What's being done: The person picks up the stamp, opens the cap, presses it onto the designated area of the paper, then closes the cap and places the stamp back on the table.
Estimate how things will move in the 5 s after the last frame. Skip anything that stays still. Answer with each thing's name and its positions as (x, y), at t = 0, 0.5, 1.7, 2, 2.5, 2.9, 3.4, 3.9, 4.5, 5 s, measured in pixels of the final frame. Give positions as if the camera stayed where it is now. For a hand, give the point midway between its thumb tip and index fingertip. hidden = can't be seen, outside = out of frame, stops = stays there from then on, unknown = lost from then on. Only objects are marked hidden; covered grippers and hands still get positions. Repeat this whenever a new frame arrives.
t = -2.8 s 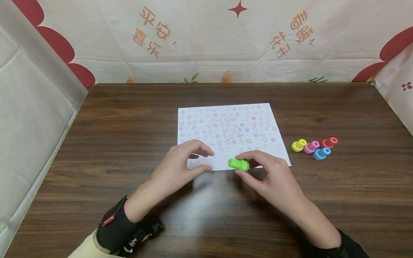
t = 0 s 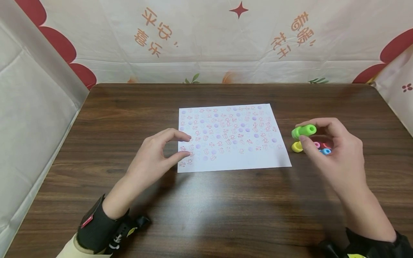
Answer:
green stamp: (304, 131) (310, 130) (324, 130) (324, 131) (327, 131) (330, 132) (331, 133) (334, 134) (340, 132) (343, 130)
right hand: (309, 132) (316, 129) (331, 129) (332, 130) (335, 130) (338, 130) (339, 131) (342, 132) (350, 130) (353, 129)

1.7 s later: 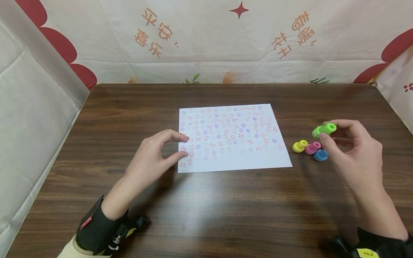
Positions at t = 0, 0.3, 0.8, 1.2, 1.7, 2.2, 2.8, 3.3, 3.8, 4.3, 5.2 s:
green stamp: (325, 130) (325, 131) (328, 131) (331, 132) (332, 133) (335, 134) (341, 132) (344, 131) (348, 132) (348, 135) (345, 140)
right hand: (332, 129) (333, 130) (336, 130) (339, 130) (339, 131) (343, 132) (351, 130) (354, 129) (359, 130) (359, 134) (356, 140)

